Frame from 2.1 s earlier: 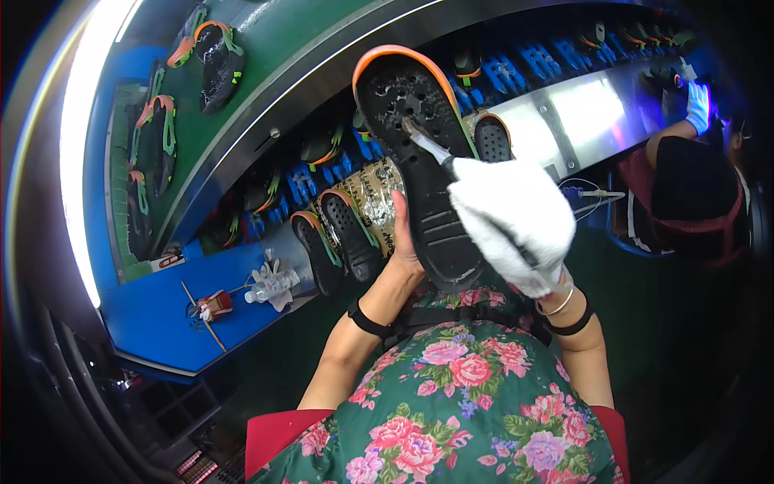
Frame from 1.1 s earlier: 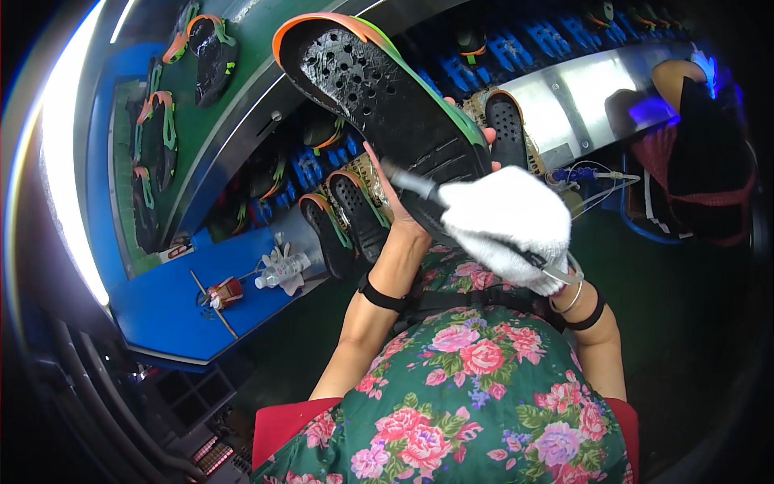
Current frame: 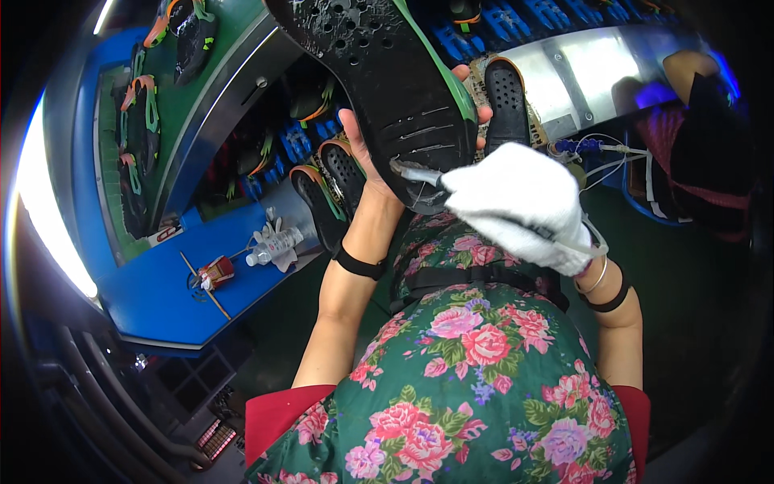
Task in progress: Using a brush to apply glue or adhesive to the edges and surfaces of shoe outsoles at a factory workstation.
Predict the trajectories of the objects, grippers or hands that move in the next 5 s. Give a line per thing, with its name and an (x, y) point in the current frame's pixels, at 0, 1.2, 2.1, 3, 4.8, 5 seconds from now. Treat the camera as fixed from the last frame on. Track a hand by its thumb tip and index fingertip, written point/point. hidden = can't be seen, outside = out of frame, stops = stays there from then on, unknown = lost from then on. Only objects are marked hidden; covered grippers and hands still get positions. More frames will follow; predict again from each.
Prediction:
glue brush with feed tube: (472, 194) (471, 202) (536, 65) (449, 180) (572, 117) (521, 127)
black outsole with orange-green trim: (393, 85) (479, 86) (470, 113) (308, 194) (321, 199) (321, 199)
black outsole with orange-green trim: hidden hidden hidden hidden (324, 136) (375, 169)
left hand: (326, 109)/(425, 53) (383, 87)/(435, 84) (409, 110)/(480, 111) (301, 211)/(332, 180) (215, 97)/(225, 83) (302, 77)/(308, 83)
right hand: (465, 227)/(454, 215) (472, 241)/(461, 231) (533, 93)/(521, 71) (441, 188)/(431, 174) (576, 134)/(569, 101) (504, 142)/(497, 102)

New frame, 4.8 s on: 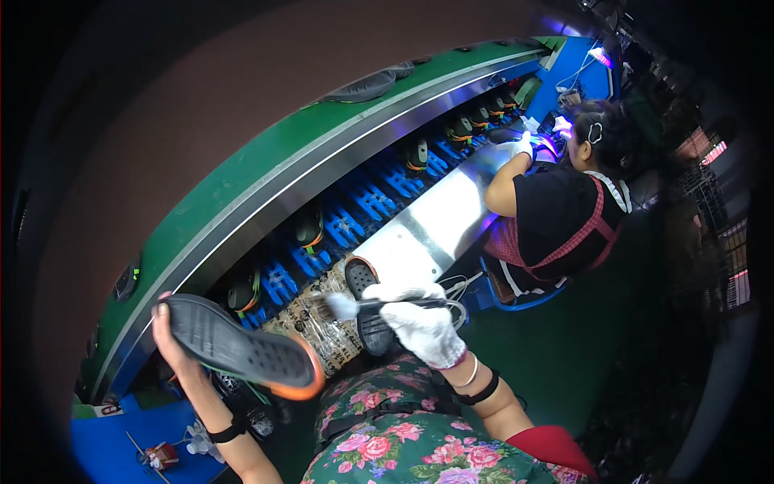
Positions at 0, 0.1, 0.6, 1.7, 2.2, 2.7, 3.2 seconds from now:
glue brush with feed tube: (381, 305) (351, 324) (337, 328) (308, 307) (290, 355) (305, 343) (308, 354)
black outsole with orange-green trim: (239, 347) (280, 369) (324, 374) (318, 340) (300, 323) (303, 343) (289, 327)
left hand: (160, 306)/(165, 296) (219, 301)/(223, 306) (272, 358)/(333, 346) (264, 352)/(301, 317) (265, 345)/(310, 308) (259, 349)/(308, 318) (244, 340)/(307, 305)
right hand: (386, 314)/(377, 296) (344, 337)/(335, 315) (326, 340)/(318, 322) (321, 340)/(303, 325) (314, 374)/(288, 359) (329, 363)/(304, 350) (332, 377)/(309, 370)

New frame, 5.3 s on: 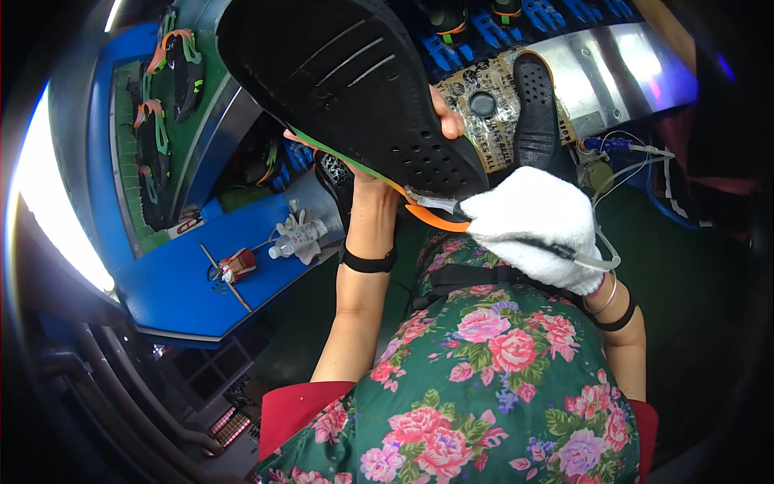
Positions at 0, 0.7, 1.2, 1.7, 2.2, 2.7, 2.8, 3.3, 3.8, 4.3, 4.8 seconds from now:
glue brush with feed tube: (496, 227) (494, 230) (496, 232) (502, 221) (502, 218) (498, 225) (501, 224) (512, 217) (510, 216) (516, 195) (492, 205)
black outsole with orange-green trim: (363, 103) (350, 96) (361, 93) (344, 86) (330, 93) (344, 79) (345, 79) (349, 87) (366, 83) (376, 84) (449, 95)
left hand: (360, 113)/(425, 100) (359, 96)/(418, 90) (356, 106)/(430, 89) (352, 102)/(423, 89) (367, 97)/(417, 90) (348, 86)/(427, 90) (346, 88)/(428, 89) (325, 92)/(409, 74) (287, 101)/(415, 69) (334, 83)/(427, 60) (337, 43)/(490, 46)
right hand: (488, 233)/(487, 222) (492, 247)/(481, 231) (493, 250)/(490, 237) (500, 234)/(498, 222) (502, 235)/(506, 224) (498, 253)/(485, 240) (501, 250)/(489, 235) (508, 233)/(508, 216) (505, 232)/(509, 223) (508, 214)/(508, 194) (498, 230)/(490, 219)

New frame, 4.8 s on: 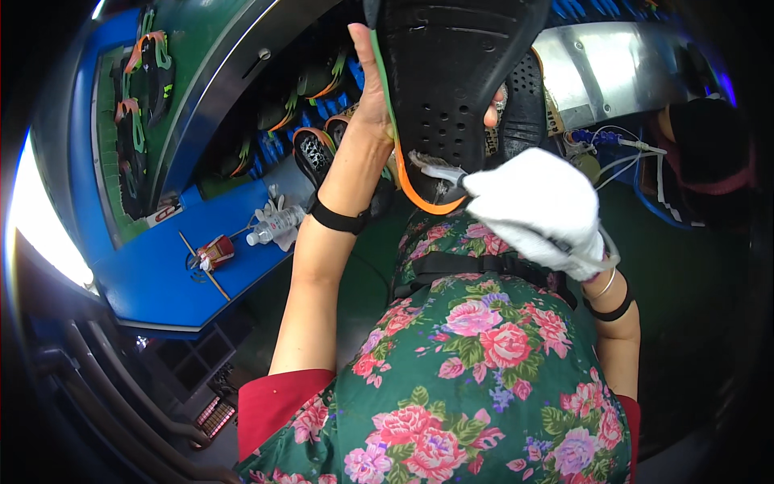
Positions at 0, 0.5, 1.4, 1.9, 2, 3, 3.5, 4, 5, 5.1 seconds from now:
glue brush with feed tube: (484, 194) (475, 226) (545, 146) (525, 184) (528, 181) (512, 115) (474, 137) (486, 139) (473, 197) (476, 157)
black outsole with orange-green trim: (445, 79) (473, 97) (465, 123) (449, 139) (456, 124) (467, 112) (441, 88) (411, 65) (367, 52) (361, 49)
left hand: (329, 20)/(492, 33) (376, 28)/(497, 57) (436, 96)/(491, 108) (370, 129)/(447, 118) (351, 127)/(449, 108) (413, 126)/(487, 115) (395, 105)/(475, 88) (360, 82)/(456, 40) (319, 72)/(425, 15) (314, 73)/(432, 17)
right hand: (489, 219)/(483, 208) (488, 247)/(471, 239) (529, 158)/(527, 133) (507, 192)/(504, 181) (512, 185)/(510, 173) (508, 159)/(489, 124) (478, 161)/(461, 124) (472, 158)/(467, 142) (461, 204)/(456, 195) (467, 186)/(460, 173)

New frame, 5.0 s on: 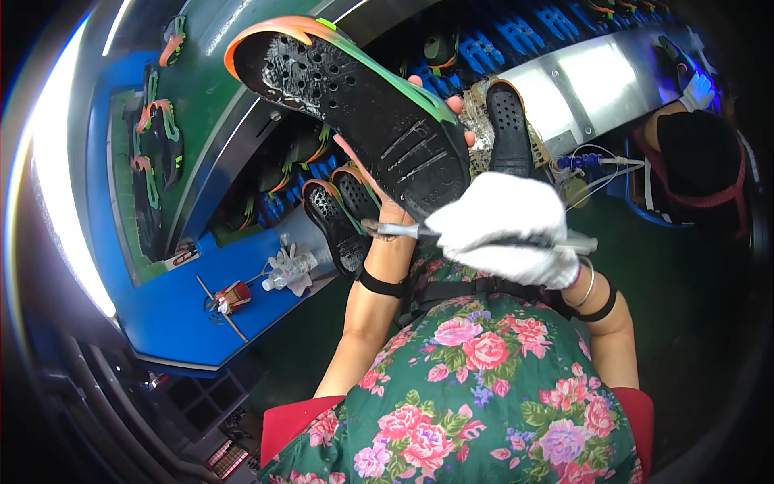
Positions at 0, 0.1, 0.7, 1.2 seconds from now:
glue brush with feed tube: (466, 236) (465, 202) (480, 247) (474, 242)
black outsole with orange-green trim: (369, 115) (364, 114) (392, 122) (438, 116)
left hand: (329, 134)/(415, 78) (326, 136)/(421, 81) (318, 146)/(420, 80) (348, 129)/(442, 102)
right hand: (457, 242)/(451, 236) (460, 227)/(453, 218) (466, 258)/(467, 252) (476, 266)/(469, 259)

